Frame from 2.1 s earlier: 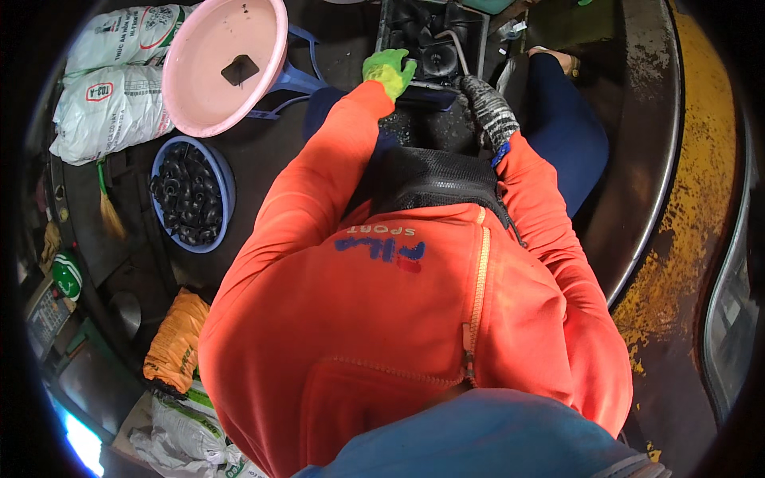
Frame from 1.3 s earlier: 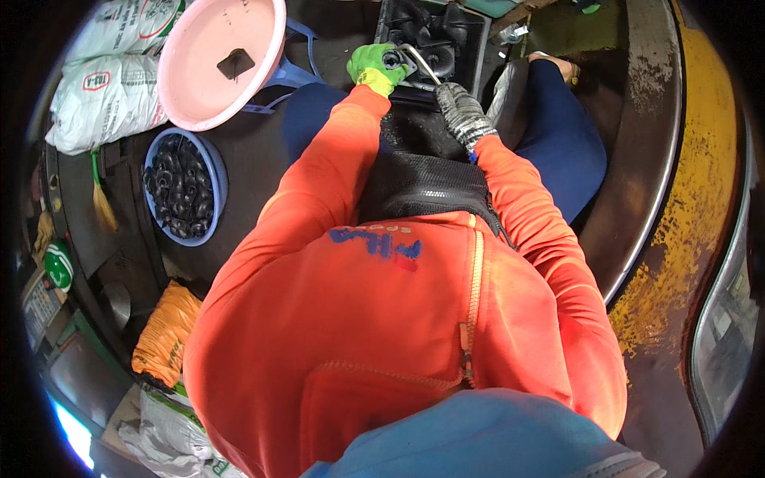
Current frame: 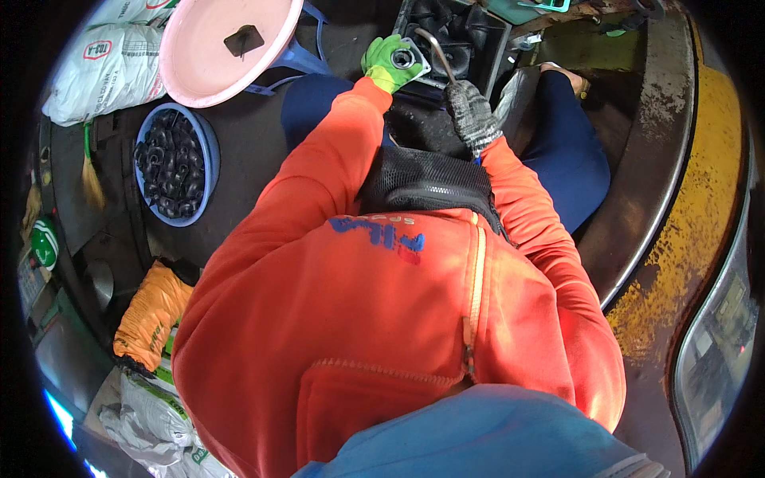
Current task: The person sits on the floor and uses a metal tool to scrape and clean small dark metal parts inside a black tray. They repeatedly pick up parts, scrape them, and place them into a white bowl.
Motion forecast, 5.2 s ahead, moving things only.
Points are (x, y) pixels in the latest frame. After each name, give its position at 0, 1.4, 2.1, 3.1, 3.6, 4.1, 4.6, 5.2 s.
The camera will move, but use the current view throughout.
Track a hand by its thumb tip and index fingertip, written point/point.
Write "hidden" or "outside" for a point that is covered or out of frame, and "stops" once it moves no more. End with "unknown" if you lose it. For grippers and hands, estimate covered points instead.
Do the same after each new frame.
bent metal scraping tool: (441, 56) (421, 75) (472, 51) (506, 53) (492, 49) (483, 52) (479, 54) (488, 53)
black square flanged part: (406, 59) (405, 58) (396, 37) outside outside outside outside outside
left hand: (419, 71)/(407, 48) (416, 70)/(414, 51) (411, 43)/(400, 28) outside outside outside (382, 5)/(376, 3) outside
right hand: (447, 96)/(445, 88) (438, 95)/(443, 91) (485, 104)/(483, 90) (492, 104)/(490, 99) (498, 90)/(480, 102) (487, 88)/(473, 103) (473, 116)/(472, 99) (477, 116)/(475, 101)

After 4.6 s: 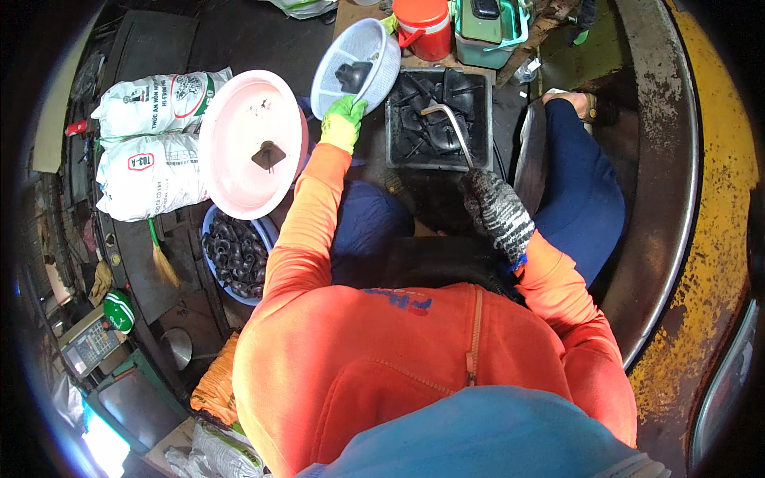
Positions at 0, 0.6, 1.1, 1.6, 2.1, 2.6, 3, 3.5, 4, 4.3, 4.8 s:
bent metal scraping tool: (458, 131) (465, 127) (461, 131) (460, 131) (462, 131) (459, 133) (471, 120) (496, 126) (414, 175) (390, 179) (412, 171)
black square flanged part: (353, 76) (320, 37) (346, 68) (345, 41) stops
white plastic colander bowl: (356, 69) (326, 29) (351, 53) (352, 45) stops
yellow sliding machine door with window: (712, 311) (712, 311) (712, 311) (712, 311) (712, 311) (712, 311) (712, 311) (712, 311) (712, 311) (712, 311) (734, 334)
left hand: (365, 103)/(362, 100) (345, 58)/(345, 60) (365, 84)/(363, 84) (370, 78)/(371, 71) (369, 76)/(371, 65) (370, 81)/(368, 74) (374, 79)/(367, 65) (448, 121)/(442, 110) (407, 140)/(426, 146) (365, 139)/(385, 142) (400, 130)/(414, 135)
right hand: (468, 198)/(464, 181) (471, 197)/(466, 183) (466, 204)/(465, 184) (470, 192)/(467, 183) (470, 182)/(469, 177) (468, 191)/(466, 180) (478, 163)/(469, 174) (495, 156)/(483, 165) (488, 225)/(496, 186) unknown

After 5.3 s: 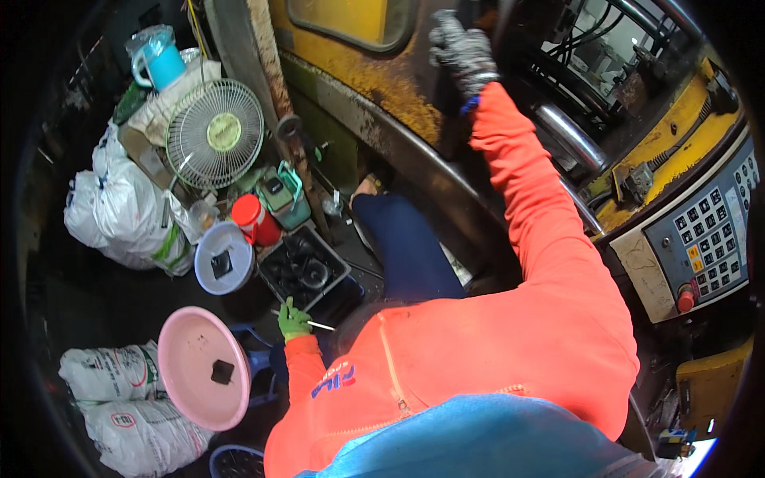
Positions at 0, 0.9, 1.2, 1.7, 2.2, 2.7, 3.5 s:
bent metal scraping tool: (305, 321) (299, 282) (312, 269) (308, 272) (332, 189) (213, 391) (314, 312)
yellow sliding machine door with window: (365, 48) (376, 13) (376, 13) (376, 13) (376, 13) (344, 37) (404, 89)
black square flanged part: hidden hidden hidden (587, 17) (318, 125) (216, 378) (218, 385)
left hand: (280, 306)/(289, 298) (263, 256)/(274, 249) (275, 238)/(288, 231) (266, 237)/(280, 232) (310, 147)/(331, 141) (220, 380)/(224, 381) (280, 293)/(289, 282)
right hand: (438, 35)/(434, 23) (565, 26)/(574, 30) (562, 30)/(564, 33) (583, 24)/(589, 28) (380, 102)/(354, 102) (373, 19)/(380, 26) (427, 71)/(441, 60)

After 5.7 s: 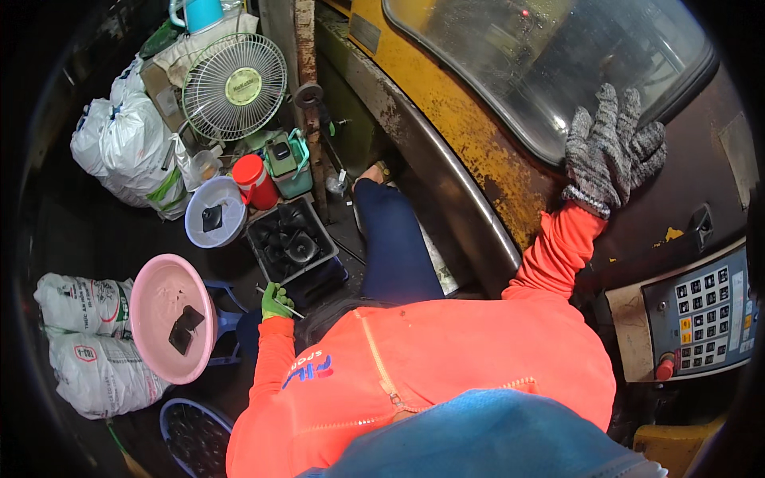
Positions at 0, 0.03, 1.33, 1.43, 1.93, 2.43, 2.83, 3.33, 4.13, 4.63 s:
bent metal scraping tool: (282, 305) (281, 301) (282, 301) (282, 300) (282, 301) (287, 265) (301, 216) (320, 191) (295, 266) (296, 229)
yellow sliding machine door with window: (544, 119) (545, 118) (482, 146) stops
black square flanged part: hidden hidden hidden hidden hidden hidden hidden (301, 214) (278, 264) (278, 264)
left hand: (269, 280)/(276, 285) (269, 280)/(276, 284) (270, 279)/(277, 284) (270, 279)/(277, 283) (270, 279)/(277, 283) (269, 247)/(275, 237) (280, 236)/(288, 240) (307, 227)/(304, 222) (292, 264)/(274, 261) (291, 264)/(272, 258)
right hand: (601, 112)/(619, 97) (601, 110)/(619, 95) (586, 114)/(609, 90) (587, 114)/(610, 90) (593, 115)/(614, 97) (361, 185)/(360, 162) (316, 238)/(320, 242) (313, 216)/(316, 217) (310, 267)/(313, 265) (304, 259)/(305, 253)

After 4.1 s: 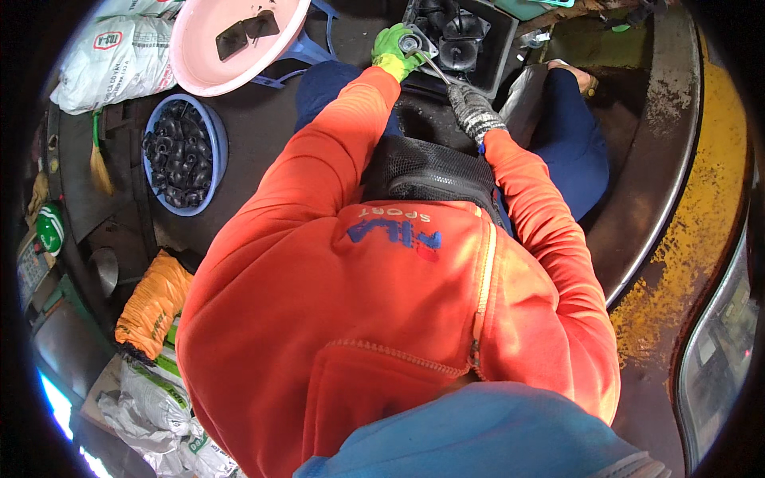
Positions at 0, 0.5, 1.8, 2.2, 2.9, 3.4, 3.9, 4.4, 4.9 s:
bent metal scraping tool: (435, 67) (481, 43) (443, 48) (430, 64) (431, 69) (429, 69) (435, 68) stops
right hand: (451, 86)/(452, 85) (458, 76)/(461, 69) (450, 86)/(454, 81) (449, 88)/(452, 87) (449, 91)/(453, 89) (444, 92)/(447, 92) (448, 95)/(448, 88) (451, 86)/(456, 88) (454, 84)/(458, 85)

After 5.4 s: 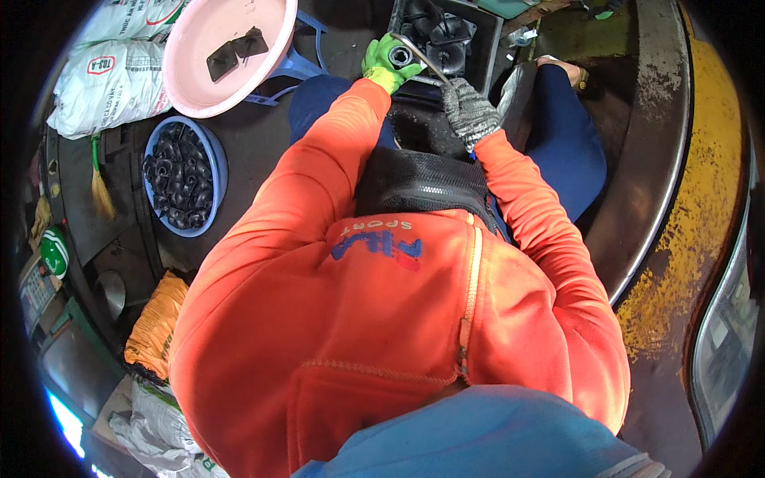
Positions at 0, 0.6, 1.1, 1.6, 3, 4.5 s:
bent metal scraping tool: (427, 62) (426, 67) (429, 59) (533, 42) (462, 43) (424, 65)
black square flanged part: (403, 56) (403, 55) (401, 57) outside hidden hidden
left hand: (418, 71)/(399, 44) (419, 73)/(401, 46) (417, 68)/(397, 41) outside (422, 67)/(412, 46) (416, 72)/(403, 47)
right hand: (445, 86)/(448, 89) (443, 94)/(447, 96) (455, 85)/(456, 85) (525, 78)/(512, 73) (462, 74)/(460, 74) (433, 93)/(439, 93)

